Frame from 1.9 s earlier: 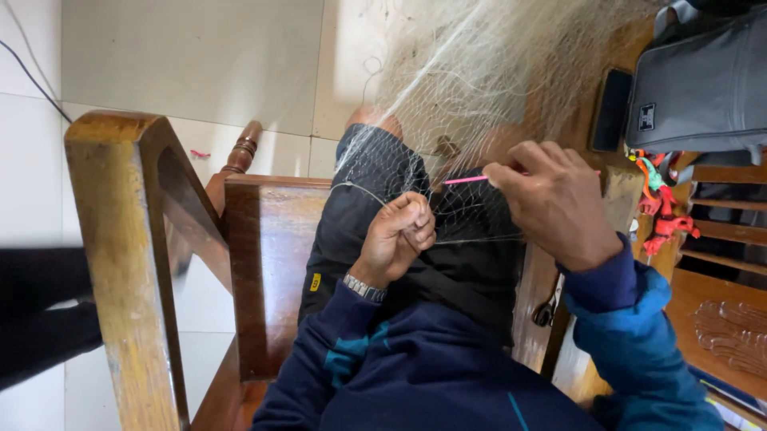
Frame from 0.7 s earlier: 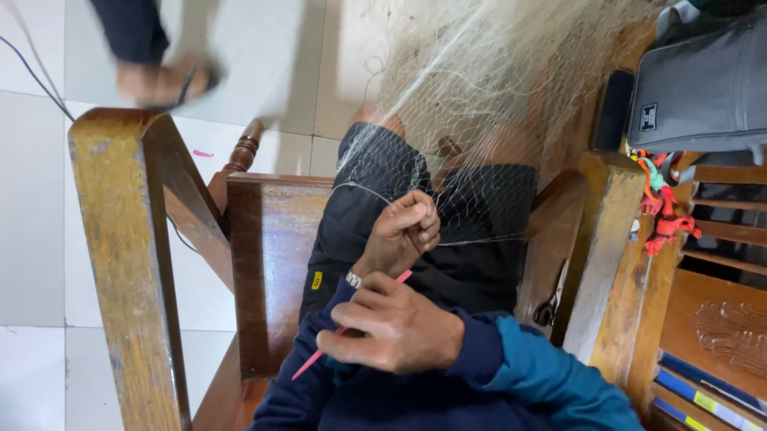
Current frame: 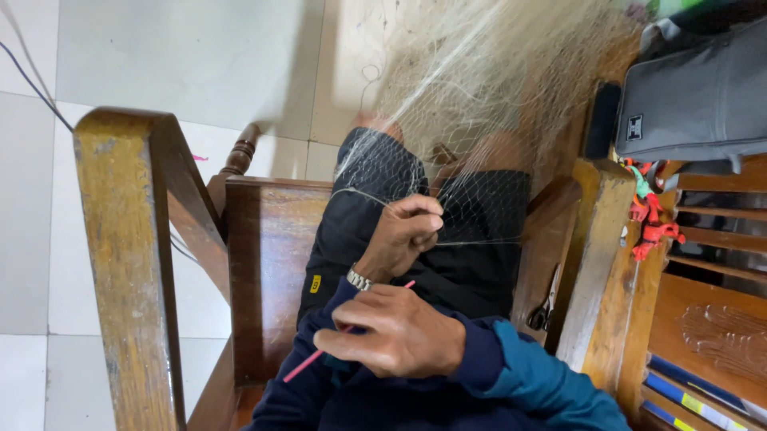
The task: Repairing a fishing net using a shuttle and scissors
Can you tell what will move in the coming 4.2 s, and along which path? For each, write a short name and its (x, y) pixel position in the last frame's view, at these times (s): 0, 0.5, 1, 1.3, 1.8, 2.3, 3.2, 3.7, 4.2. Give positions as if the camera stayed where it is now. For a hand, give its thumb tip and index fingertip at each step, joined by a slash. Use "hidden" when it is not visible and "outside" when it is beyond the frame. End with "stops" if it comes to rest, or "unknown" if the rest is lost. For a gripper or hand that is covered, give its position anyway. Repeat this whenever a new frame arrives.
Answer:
pink netting shuttle: (349, 332) (301, 274) (444, 166) (479, 214) (471, 212) (472, 213) (437, 203) (433, 201) (577, 173)
right hand: (338, 330)/(319, 336) (299, 266)/(273, 270) (446, 193)/(421, 187) (490, 210)/(480, 199) (468, 213)/(466, 202) (471, 213)/(469, 203) (447, 206)/(445, 186) (429, 202)/(434, 200) (565, 176)/(573, 175)

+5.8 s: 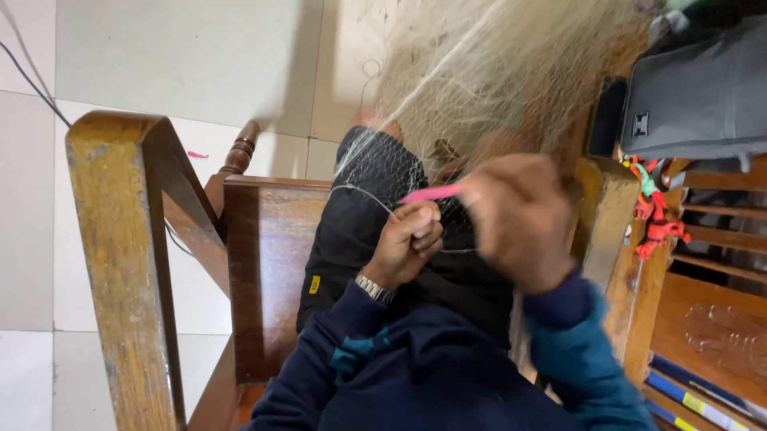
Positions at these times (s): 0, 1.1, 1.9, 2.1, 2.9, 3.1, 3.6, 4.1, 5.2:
pink netting shuttle: (455, 190) (435, 209) (395, 338) (395, 361) (382, 384) (386, 371) (405, 381) (387, 367) (387, 340)
white nylon fishing net: (467, 96) (474, 102) (486, 97) (491, 101) (501, 102) (501, 98) (506, 108) (503, 100) (495, 107)
left hand: (429, 215)/(423, 220) (434, 216)/(427, 223) (424, 209)/(433, 209) (425, 225)/(432, 216) (421, 222)/(424, 220) (419, 222)/(422, 220) (420, 234)/(423, 234) (433, 232)/(431, 225) (428, 225)/(428, 223)
right hand: (471, 205)/(460, 186) (436, 205)/(430, 200) (407, 341)/(391, 326) (389, 376)/(382, 359) (370, 391)/(365, 384) (373, 377)/(372, 375) (405, 379)/(400, 377) (386, 366)/(378, 361) (393, 336)/(379, 330)

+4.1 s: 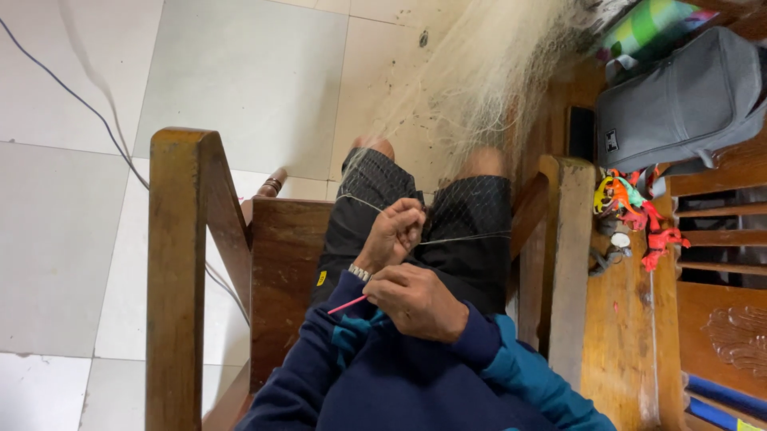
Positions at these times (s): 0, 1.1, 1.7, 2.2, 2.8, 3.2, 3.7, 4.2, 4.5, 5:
pink netting shuttle: (369, 297) (366, 267) (446, 218) (439, 212) (425, 192) (447, 178) (513, 144) (499, 152) (460, 166) (449, 172)
left hand: (417, 214)/(416, 209) (412, 206)/(412, 206) (410, 202)/(411, 200) (409, 200)/(412, 200) (421, 206)/(420, 205) (423, 206)/(422, 206) (415, 202)/(417, 207) (425, 210)/(427, 201) stops
right hand: (368, 295)/(361, 292) (371, 263)/(360, 260) (448, 219)/(444, 214) (442, 213)/(436, 210) (426, 197)/(424, 185) (438, 175)/(436, 173) (509, 140)/(505, 142) (488, 147)/(486, 149) (449, 163)/(446, 163) (439, 167)/(434, 163)

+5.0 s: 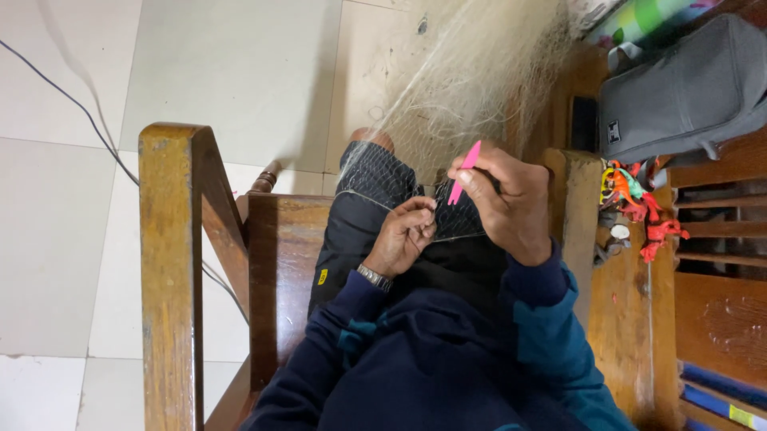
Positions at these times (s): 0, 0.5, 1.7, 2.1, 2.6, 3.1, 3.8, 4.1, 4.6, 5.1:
pink netting shuttle: (464, 172) (401, 170) (409, 172) (456, 191) (451, 195) (449, 192) (448, 196) (453, 197) (461, 200) (469, 200)
right hand: (453, 167)/(447, 163) (400, 168)/(389, 163) (399, 181)/(387, 164) (438, 191)/(432, 187) (434, 200)/(438, 198) (434, 201)/(439, 198) (436, 197)/(438, 199) (433, 197)/(434, 199) (463, 198)/(456, 195) (472, 192)/(461, 193)

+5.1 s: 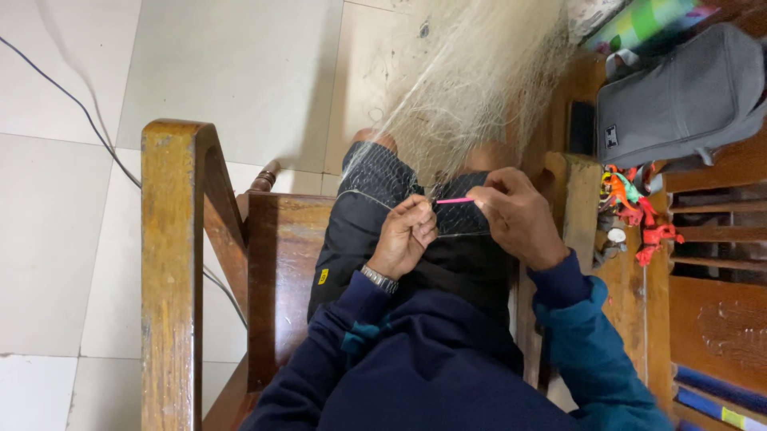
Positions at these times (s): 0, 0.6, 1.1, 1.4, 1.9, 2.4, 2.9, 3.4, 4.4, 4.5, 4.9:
pink netting shuttle: (476, 200) (461, 204) (429, 197) (424, 196) (414, 197) (378, 292) (401, 284) (403, 274) (449, 235) stops
left hand: (428, 205)/(427, 205) (429, 206)/(430, 204) (427, 202)/(428, 201) (429, 205)/(429, 204) (431, 212)/(427, 210) (429, 211)/(429, 212) (424, 207)/(424, 208) (426, 209)/(417, 203) stops
right hand: (478, 192)/(468, 193) (458, 203)/(452, 199) (442, 198)/(434, 183) (438, 199)/(433, 181) (409, 194)/(407, 194) (373, 290)/(363, 282) (395, 287)/(380, 279) (400, 271)/(394, 268) (452, 249)/(444, 239) (450, 248)/(443, 242) (448, 240)/(451, 250)

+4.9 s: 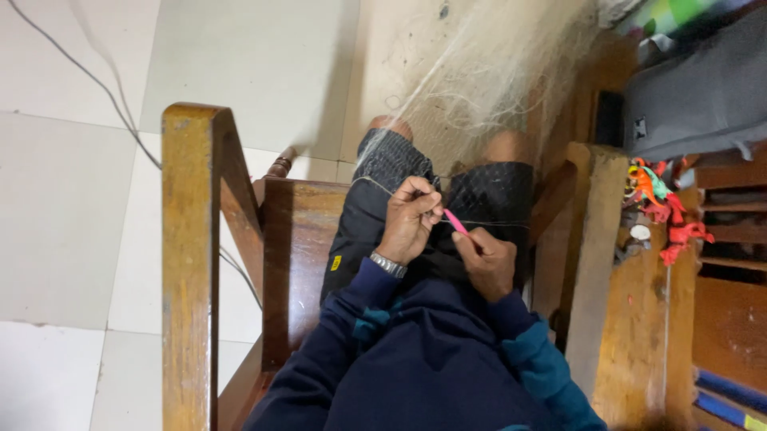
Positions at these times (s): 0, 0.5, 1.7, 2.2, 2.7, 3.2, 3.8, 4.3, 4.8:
pink netting shuttle: (463, 231) (573, 214) (477, 190) (454, 192) (424, 196) (534, 113) (604, 31) (617, 30) (673, 149)
white nylon fishing net: (482, 91) (460, 85) (485, 89) stops
right hand: (461, 233)/(463, 243) (588, 223)/(560, 202) (483, 195)/(476, 191) (457, 189)/(454, 189) (427, 199)/(424, 184) (524, 112)/(518, 118) (633, 12)/(624, 25) (647, 13)/(635, 24) (682, 130)/(682, 142)

